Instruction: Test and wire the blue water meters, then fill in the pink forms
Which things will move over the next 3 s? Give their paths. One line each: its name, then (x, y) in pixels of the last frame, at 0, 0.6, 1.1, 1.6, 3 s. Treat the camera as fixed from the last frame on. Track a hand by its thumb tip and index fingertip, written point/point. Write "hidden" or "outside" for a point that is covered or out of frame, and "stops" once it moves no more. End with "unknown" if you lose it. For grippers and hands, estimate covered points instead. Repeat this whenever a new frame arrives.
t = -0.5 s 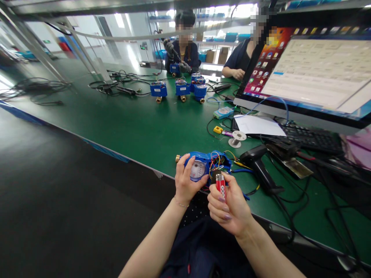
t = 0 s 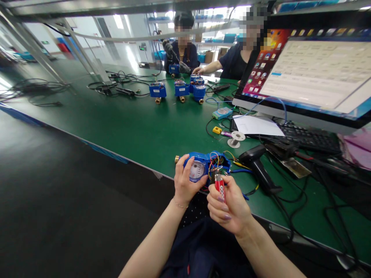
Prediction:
blue water meter: (204, 168) (208, 158) stops
red lighter: (220, 188) (272, 177) (285, 176) (296, 175) (296, 175)
left hand: (205, 174)/(193, 158) (203, 156)/(199, 139) (205, 142)/(206, 140) (211, 144)/(210, 144) (211, 145)/(211, 147)
right hand: (218, 177)/(224, 200) (280, 162)/(258, 175) (282, 161)/(283, 157) (218, 137)/(218, 137) (219, 139)/(217, 142)

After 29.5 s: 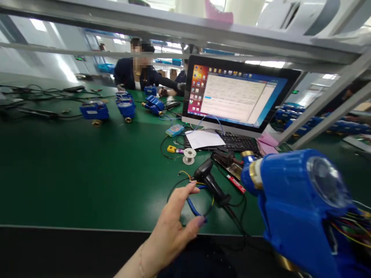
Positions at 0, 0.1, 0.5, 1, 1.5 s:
left hand: (195, 213)/(192, 183) (184, 220)/(179, 182) (122, 190)/(116, 178) (118, 180)/(118, 173) (118, 181)/(119, 173)

